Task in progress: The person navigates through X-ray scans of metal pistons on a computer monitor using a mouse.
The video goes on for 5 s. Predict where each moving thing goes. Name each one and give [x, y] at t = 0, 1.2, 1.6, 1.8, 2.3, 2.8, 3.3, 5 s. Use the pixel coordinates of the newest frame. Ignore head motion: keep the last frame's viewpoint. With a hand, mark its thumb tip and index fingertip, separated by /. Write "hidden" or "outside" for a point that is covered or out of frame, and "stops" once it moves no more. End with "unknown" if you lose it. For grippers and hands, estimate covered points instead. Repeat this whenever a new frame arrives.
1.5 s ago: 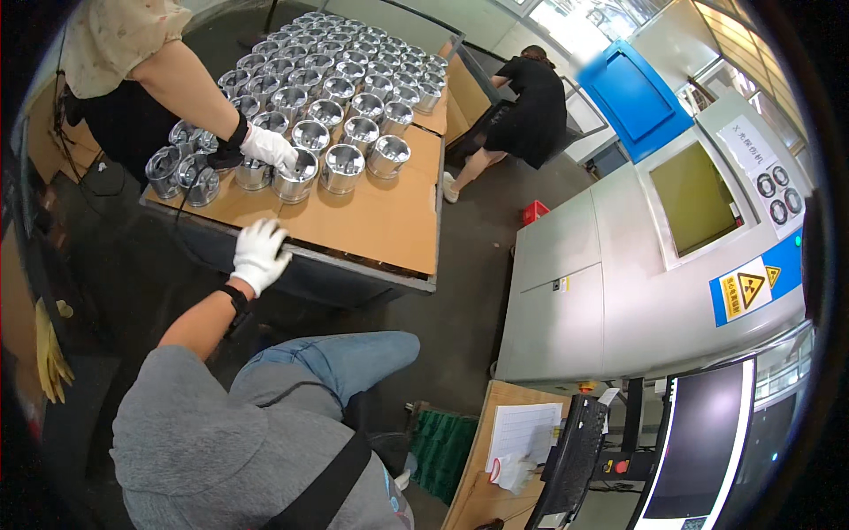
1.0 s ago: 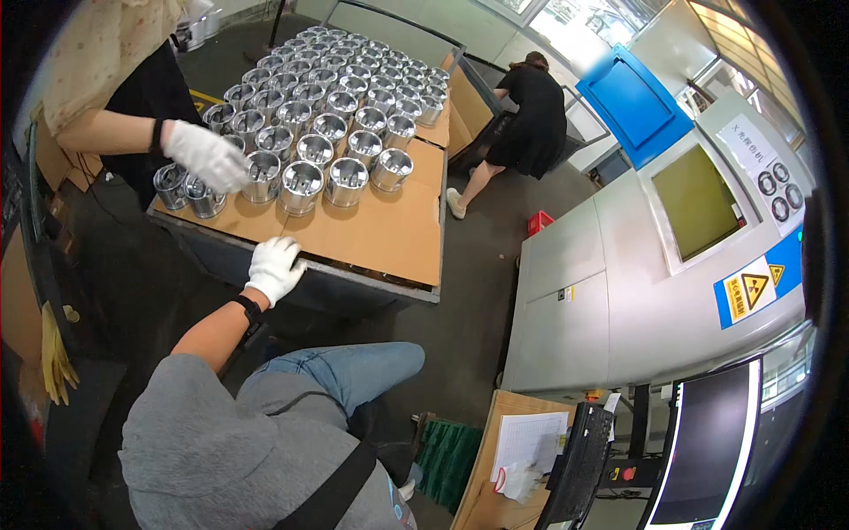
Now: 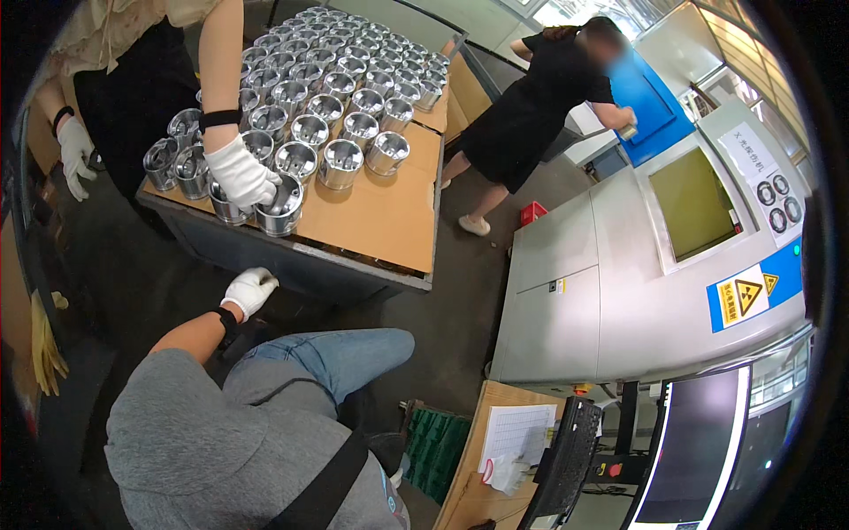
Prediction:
shiny metal piston: [229, 203] [229, 203] [229, 203] [229, 203] [229, 203] [233, 193] [238, 183] hidden
left hand: [277, 283]/[270, 281] [317, 268]/[313, 247] [306, 261]/[307, 240] [307, 266]/[307, 242] [301, 269]/[301, 250] [268, 239]/[242, 221] [271, 224]/[251, 210] [362, 351]/[364, 342]
right hand: [383, 463]/[400, 470] [384, 464]/[400, 471] [384, 462]/[400, 470] [382, 463]/[399, 471] [385, 463]/[399, 471] [384, 462]/[401, 469] [384, 463]/[402, 471] [340, 479]/[332, 479]

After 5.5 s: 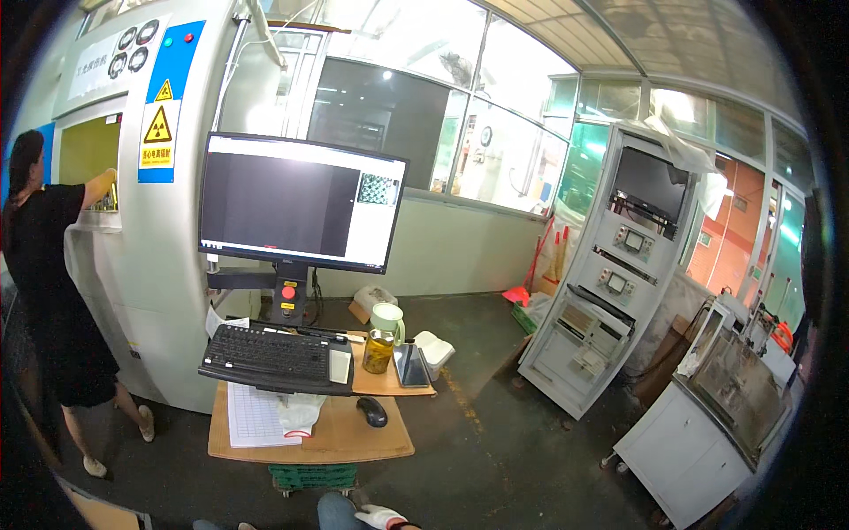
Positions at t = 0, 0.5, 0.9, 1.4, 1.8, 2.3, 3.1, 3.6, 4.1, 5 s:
right hand: [352, 515]/[360, 511] [326, 516]/[339, 504] unknown

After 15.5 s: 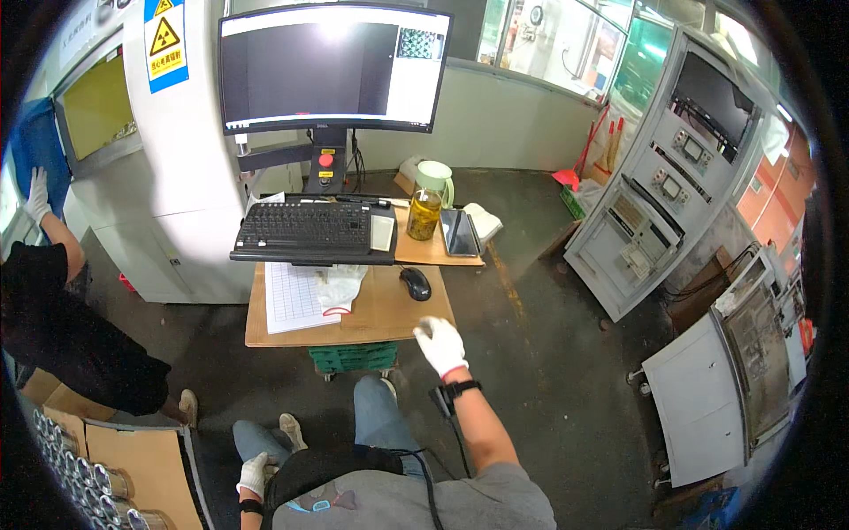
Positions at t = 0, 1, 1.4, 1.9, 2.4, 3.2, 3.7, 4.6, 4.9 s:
cardboard-covered tabletop: [352, 305] [349, 307] [345, 307] [350, 316] [341, 328] [334, 323] stops
black computer mouse: [415, 284] [415, 284] [415, 284] [415, 284] [415, 284] [410, 323] stops
left hand: [263, 453]/[272, 459] [235, 394]/[233, 392] [245, 338]/[248, 333] [244, 357]/[244, 350] [238, 379]/[237, 373] [251, 425]/[255, 424] [249, 443]/[249, 446] stops
right hand: [418, 330]/[424, 322] [424, 313]/[447, 305] [422, 316]/[444, 309] [427, 337]/[452, 326] [429, 361]/[454, 345] [403, 329]/[407, 307] stops

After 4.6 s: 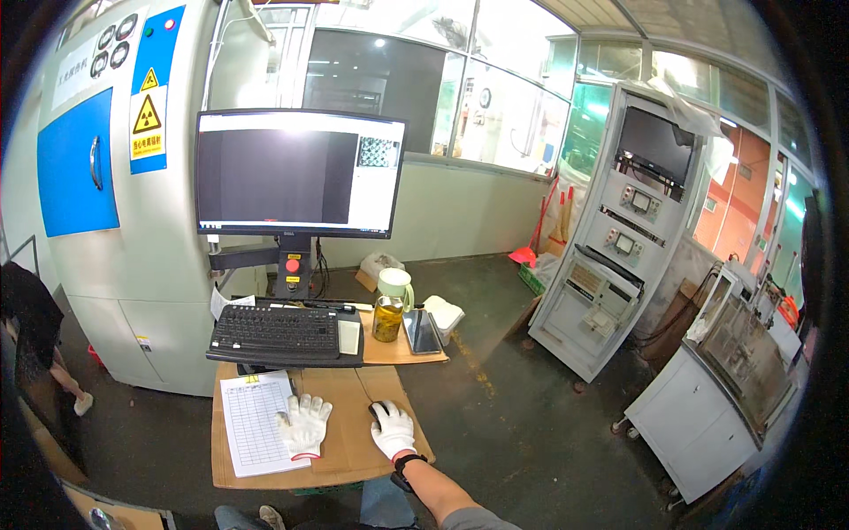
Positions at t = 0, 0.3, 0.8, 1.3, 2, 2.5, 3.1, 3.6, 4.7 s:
black computer mouse: [383, 416] [383, 415] [383, 416] [377, 413] [369, 416] stops

